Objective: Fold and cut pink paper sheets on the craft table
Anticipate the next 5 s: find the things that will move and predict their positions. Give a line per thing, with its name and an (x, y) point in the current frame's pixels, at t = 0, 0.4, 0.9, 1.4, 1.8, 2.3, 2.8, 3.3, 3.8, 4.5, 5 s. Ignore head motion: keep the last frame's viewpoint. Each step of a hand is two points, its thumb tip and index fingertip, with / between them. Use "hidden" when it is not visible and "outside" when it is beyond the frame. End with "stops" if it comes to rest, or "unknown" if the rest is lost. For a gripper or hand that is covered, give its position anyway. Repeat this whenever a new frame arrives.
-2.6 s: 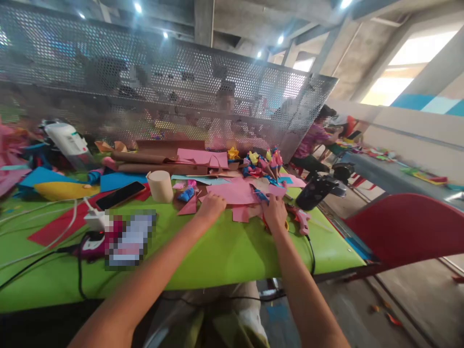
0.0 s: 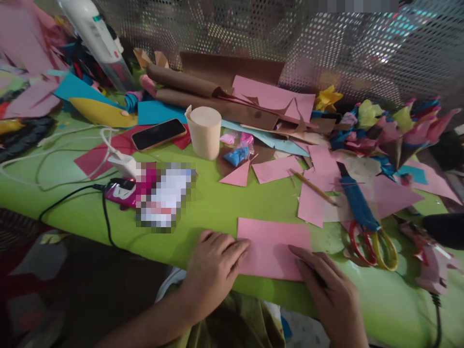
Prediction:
pink paper sheet: (273, 248) (273, 249) (272, 250) (269, 248) (267, 248) (268, 242) (274, 247) (271, 246) (270, 248) (272, 253) (282, 262)
left hand: (236, 250)/(250, 245) (237, 253)/(249, 248) (240, 253)/(249, 248) (242, 252)/(261, 247) (240, 253)/(260, 247) (250, 270)/(278, 273) (246, 293)/(278, 275) (247, 296)/(279, 275) (230, 297)/(254, 275) (246, 289)/(266, 273) (260, 267)/(265, 262)
right hand: (301, 264)/(289, 252) (300, 263)/(288, 251) (299, 263)/(288, 252) (301, 260)/(288, 248) (300, 257)/(288, 246) (297, 256)/(287, 233) (316, 264)/(298, 238) (284, 301)/(282, 271) (296, 301)/(297, 277) (295, 299)/(297, 280) (320, 285)/(310, 281)

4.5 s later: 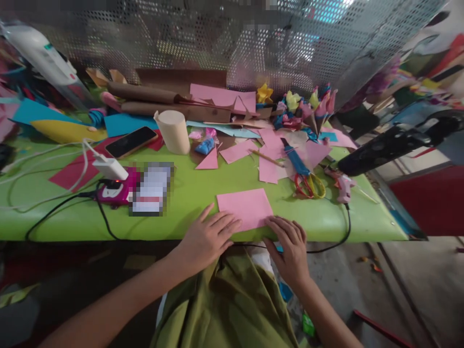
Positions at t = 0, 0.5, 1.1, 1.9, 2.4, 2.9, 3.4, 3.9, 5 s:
pink paper sheet: (245, 210) (247, 204) (246, 188) (234, 202) (236, 201) (242, 206) (245, 202) (247, 208) (241, 198)
left hand: (232, 239)/(243, 223) (231, 208)/(234, 205) (224, 185)/(231, 185) (218, 210)/(215, 194) (222, 215)/(221, 196) (221, 212)/(223, 179) (226, 220)/(241, 213) (233, 231)/(242, 216) (225, 209)/(226, 213)
right hand: (268, 237)/(265, 221) (275, 214)/(268, 213) (273, 193)/(269, 185) (249, 210)/(246, 195) (249, 208)/(251, 185) (264, 206)/(259, 203) (274, 209)/(271, 204) (282, 220)/(271, 217) (275, 207)/(273, 205)

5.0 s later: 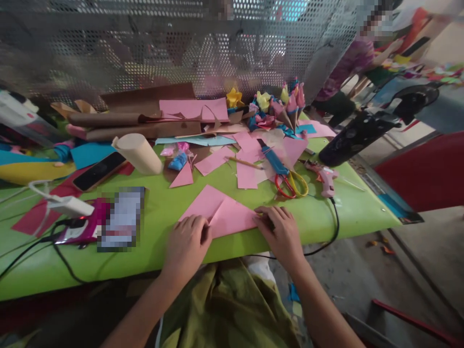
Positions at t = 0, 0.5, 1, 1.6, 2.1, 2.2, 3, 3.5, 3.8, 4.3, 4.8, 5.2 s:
left hand: (205, 228)/(206, 232) (204, 225)/(205, 231) (206, 224)/(204, 230) (207, 223)/(204, 229) (207, 222)/(204, 229) (206, 222)/(204, 229) (203, 223)/(204, 228) (202, 223)/(205, 226) (203, 223)/(205, 225) (216, 232)/(228, 223) (238, 257)/(241, 223) (242, 257)/(241, 223)
right hand: (256, 217)/(255, 215) (262, 221)/(260, 221) (262, 218)/(259, 218) (264, 217)/(261, 216) (269, 218)/(260, 216) (269, 220)/(257, 217) (269, 224)/(252, 215) (268, 224)/(252, 215) stops

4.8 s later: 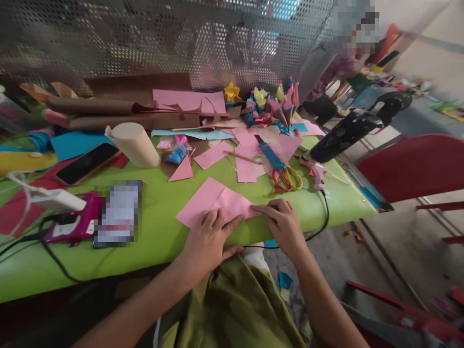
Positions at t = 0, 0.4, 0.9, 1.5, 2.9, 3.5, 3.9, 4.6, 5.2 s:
pink paper sheet: (218, 204) (215, 202) (215, 203) (215, 202) (221, 206) (223, 203) (217, 179) (219, 190) (222, 200)
left hand: (240, 247)/(242, 214) (243, 247)/(241, 215) (241, 245)/(242, 215) (241, 245)/(242, 213) (203, 215)/(197, 188) (201, 206)/(208, 181) (196, 177)/(196, 176) (196, 187)/(197, 189) (183, 187)/(190, 186)
right hand: (267, 212)/(252, 206) (266, 212)/(252, 206) (269, 210)/(258, 200) (263, 234)/(255, 216) (236, 206)/(236, 192) (227, 202)/(227, 191) (226, 181)/(225, 176) (229, 186)/(228, 176) (235, 186)/(233, 186)

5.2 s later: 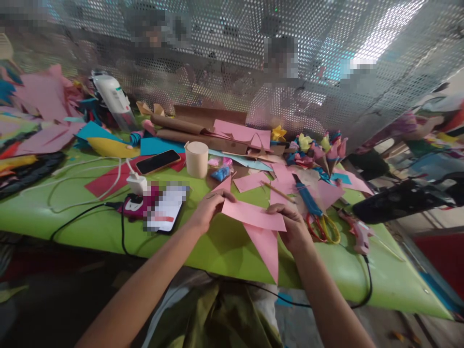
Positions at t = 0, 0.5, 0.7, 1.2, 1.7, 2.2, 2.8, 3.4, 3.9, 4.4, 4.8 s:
pink paper sheet: (257, 224) (246, 228) (247, 236) (262, 233) (260, 248) (258, 240) (260, 234) (258, 231) (259, 230) (259, 235) (252, 232)
left hand: (226, 200)/(232, 201) (241, 202)/(252, 187) (258, 212)/(285, 204) (251, 251)/(255, 220) (234, 258)/(248, 256) (241, 255)/(246, 256) (238, 243)/(238, 246) (269, 288)/(273, 254) (262, 276)/(274, 251) (240, 271)/(255, 256) (258, 276)/(271, 249)
right hand: (271, 215)/(269, 214) (276, 215)/(267, 203) (259, 227)/(257, 218) (269, 243)/(274, 232) (289, 266)/(284, 266) (292, 263)/(286, 261) (285, 248)/(287, 251) (284, 245)/(285, 234) (279, 278)/(273, 253) (280, 278)/(274, 254) (291, 242)/(283, 231)

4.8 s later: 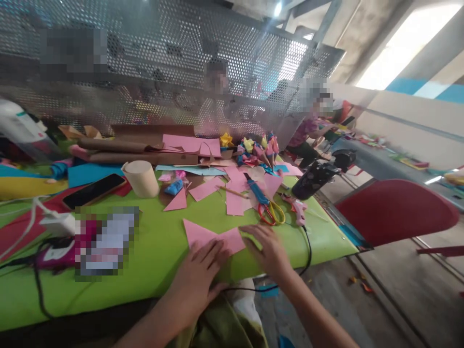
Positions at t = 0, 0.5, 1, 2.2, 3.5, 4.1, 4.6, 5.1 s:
pink paper sheet: (212, 240) (198, 237) (201, 239) (200, 248) (198, 249) (198, 250) (203, 246) (204, 248)
blue utility knife: (257, 191) (257, 191) (254, 187) (258, 246) (254, 262) (247, 269) (239, 268) (237, 273)
left hand: (224, 282)/(232, 251) (208, 256)/(219, 240) (208, 252)/(219, 231) (204, 274)/(226, 261) (222, 289)/(230, 254) (224, 292)/(229, 254) (230, 278)/(232, 245) (202, 263)/(217, 244)
right hand: (245, 238)/(237, 230) (246, 200)/(240, 195) (254, 190)/(256, 181) (263, 251)/(252, 238) (264, 268)/(250, 255) (256, 279)/(245, 262) (249, 280)/(239, 259) (247, 284)/(236, 264)

